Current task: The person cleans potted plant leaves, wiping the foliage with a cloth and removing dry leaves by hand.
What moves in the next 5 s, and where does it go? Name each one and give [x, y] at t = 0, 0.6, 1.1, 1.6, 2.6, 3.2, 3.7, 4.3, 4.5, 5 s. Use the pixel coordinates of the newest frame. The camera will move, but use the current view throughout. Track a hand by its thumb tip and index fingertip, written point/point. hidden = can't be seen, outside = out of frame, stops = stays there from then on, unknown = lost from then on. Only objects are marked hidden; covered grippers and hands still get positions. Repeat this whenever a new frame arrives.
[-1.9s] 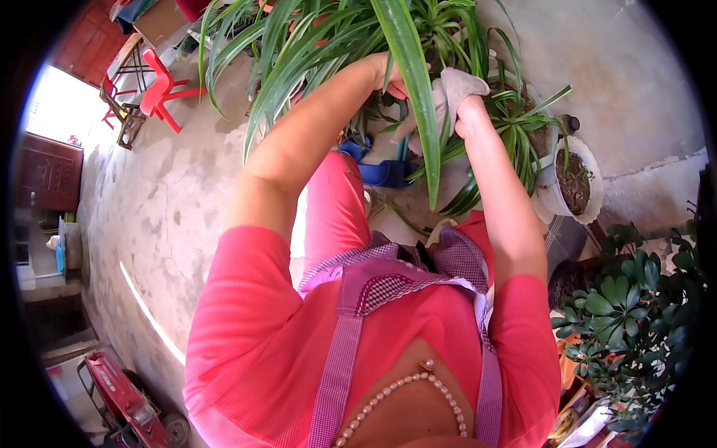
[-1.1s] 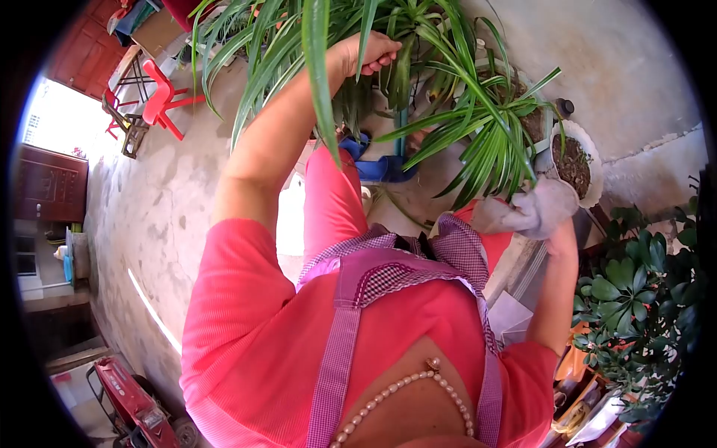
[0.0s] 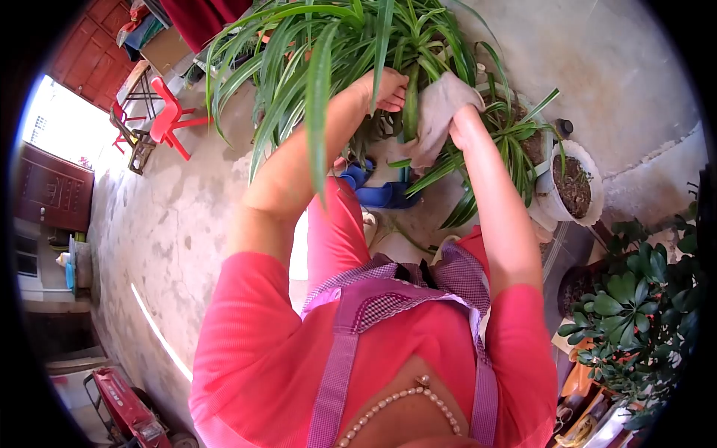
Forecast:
pale grey cleaning cloth: [444, 110] [423, 109] [473, 178] [534, 280] [467, 213] [413, 159] [408, 147] [432, 89] [428, 103] [430, 194]
left hand: [410, 79]/[409, 86] [411, 102]/[403, 114] [418, 98]/[416, 104] [405, 91]/[405, 92] [397, 91]/[388, 80] [402, 91]/[399, 80] [399, 93]/[396, 88] [403, 106]/[400, 109] [397, 102]/[397, 109] [393, 98]/[394, 104]
right hand: [449, 77]/[435, 85] [420, 81]/[415, 88] [469, 156]/[468, 159] [548, 268]/[553, 253] [446, 190]/[434, 170] [421, 139]/[405, 131] [401, 130]/[400, 125] [416, 64]/[404, 69] [409, 81]/[397, 87] [396, 194]/[405, 184]

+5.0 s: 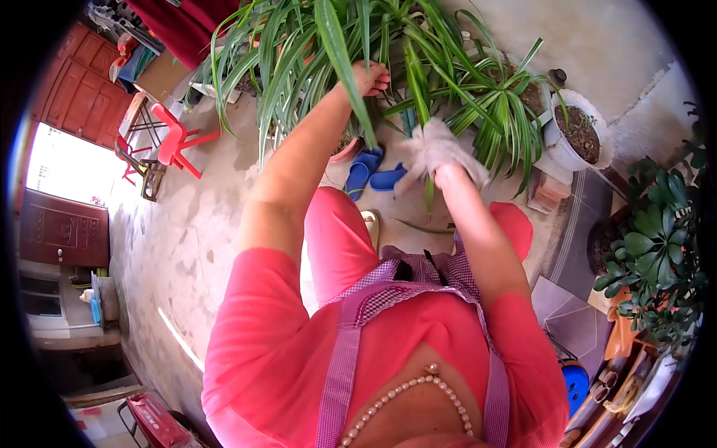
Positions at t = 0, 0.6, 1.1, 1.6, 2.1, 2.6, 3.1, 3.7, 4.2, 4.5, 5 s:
pale grey cleaning cloth: [439, 152] [481, 205] [441, 155] [452, 79] [415, 44] [445, 94] [522, 175] [502, 131] [399, 58] [413, 61] [429, 133]
left hand: [385, 66]/[388, 73] [382, 57]/[383, 63] [373, 55]/[377, 50] [384, 33]/[389, 38] [393, 50]/[391, 62] [388, 48]/[391, 59] [378, 46]/[377, 43] [379, 49]/[382, 53] [378, 62]/[378, 62] [384, 64]/[382, 68] [385, 60]/[385, 63]
right hand: [406, 158]/[413, 147] [467, 202]/[461, 190] [431, 147]/[429, 130] [420, 64]/[421, 66] [384, 37]/[380, 43] [408, 82]/[408, 81] [493, 199]/[495, 155] [470, 152]/[476, 100] [388, 36]/[381, 47] [389, 48]/[387, 50] [424, 94]/[408, 111]

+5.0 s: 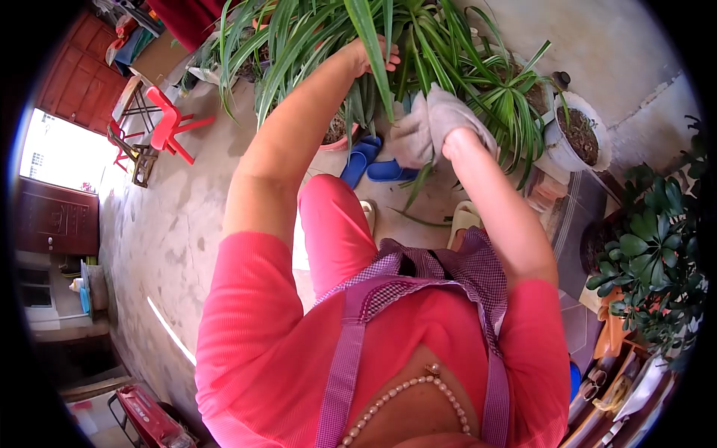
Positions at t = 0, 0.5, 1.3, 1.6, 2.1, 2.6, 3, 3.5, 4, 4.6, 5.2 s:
pale grey cleaning cloth: [439, 123] [496, 199] [561, 201] [551, 149] [412, 56] [410, 60] [464, 141] [477, 200] [437, 166] [383, 168] [396, 132]
left hand: [398, 49]/[397, 52] [393, 47]/[391, 50] [401, 50]/[389, 37] [391, 42]/[394, 46] [388, 43]/[386, 48] [384, 50]/[378, 62] [378, 52]/[371, 60] [376, 48]/[375, 53] [383, 58]/[377, 55] [378, 62]/[379, 67] [380, 67]/[376, 67]
right hand: [436, 85]/[419, 100] [466, 202]/[469, 186] [585, 183]/[576, 176] [518, 151]/[529, 137] [396, 28]/[383, 40] [392, 43]/[387, 49] [443, 116]/[440, 129] [468, 211]/[463, 196] [406, 187]/[416, 141] [362, 171]/[367, 158] [374, 138]/[371, 109]

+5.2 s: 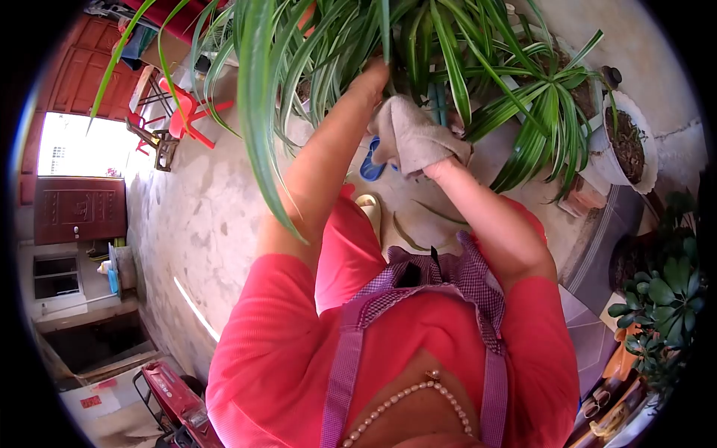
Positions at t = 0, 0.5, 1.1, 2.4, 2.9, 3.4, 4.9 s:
pale grey cleaning cloth: [414, 137] [439, 105] [447, 102] [436, 142] [470, 155] [483, 142] [546, 156]
long withered yellow-green leaf: hidden [398, 58] [408, 113] [440, 167] [381, 201] stops
left hand: [394, 55]/[390, 53] [391, 47]/[395, 49] [394, 61]/[393, 63] [407, 80]/[418, 92] [412, 93]/[418, 95] [405, 46]/[396, 37] [447, 219]/[444, 207]
right hand: [387, 144]/[384, 108] [417, 104]/[419, 89] [417, 94]/[413, 74] [406, 134]/[406, 127] [450, 147]/[451, 136] [464, 138]/[467, 122] [562, 134]/[551, 123]

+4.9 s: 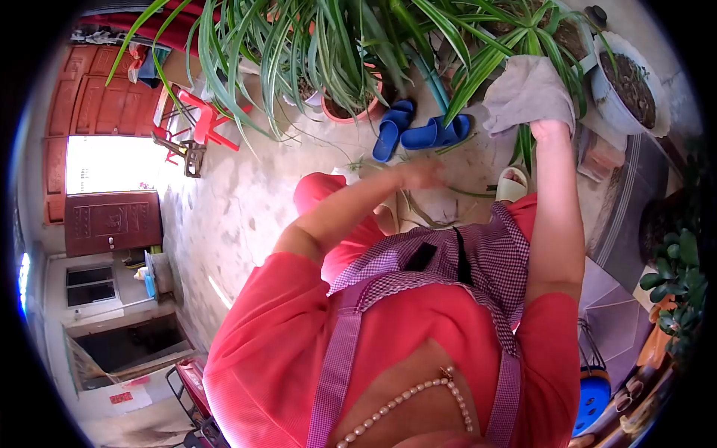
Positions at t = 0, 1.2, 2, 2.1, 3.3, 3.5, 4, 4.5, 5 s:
pale grey cleaning cloth: [529, 96] [531, 91] [528, 92] [525, 93] [520, 90] [521, 94] [520, 101] [513, 102] [506, 98]
left hand: [443, 181]/[441, 172] [374, 59]/[366, 53] [426, 164]/[425, 162] [436, 165]/[434, 164] outside [399, 14]/[396, 15] [441, 200]/[440, 195] [400, 107]/[402, 97] [358, 42]/[356, 28]
right hand: [538, 69]/[527, 61] [536, 62]/[524, 57] [538, 63]/[525, 57] [537, 64]/[524, 57] [521, 60]/[509, 59] [532, 62]/[515, 58] [536, 67]/[516, 65] [532, 74]/[514, 62] [529, 71]/[508, 55]

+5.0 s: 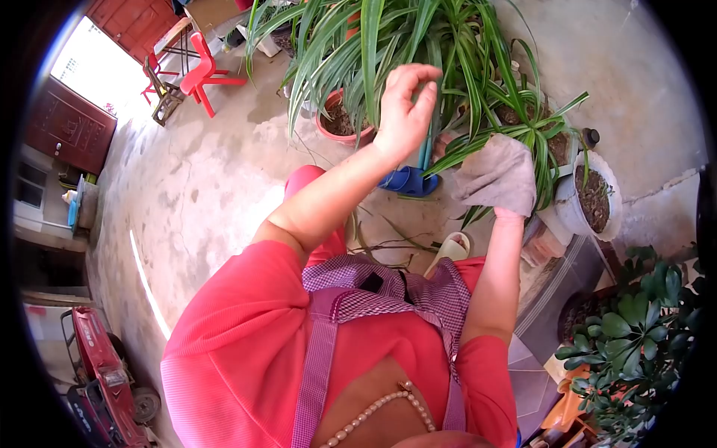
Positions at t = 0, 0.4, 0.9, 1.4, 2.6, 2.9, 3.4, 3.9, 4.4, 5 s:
pale grey cleaning cloth: [497, 175] [503, 178] [427, 150] [469, 95] [466, 69] [468, 55] [476, 48] [471, 90] [514, 157] [588, 283]
left hand: [431, 86]/[434, 74] [446, 78]/[440, 73] [428, 70]/[426, 70] [373, 40]/[374, 47] [435, 39]/[434, 48] [446, 55]/[446, 63] [450, 72]/[448, 79] [435, 70]/[437, 70] [440, 73]/[442, 73] [407, 36]/[412, 36]
right hand: [525, 162]/[514, 144] [536, 166]/[523, 146] [413, 115]/[395, 95] [443, 80]/[444, 85] [459, 39]/[452, 44] [451, 36]/[448, 41] [450, 35]/[444, 41] [464, 65]/[457, 72] [509, 120]/[501, 128] [603, 240]/[591, 224]

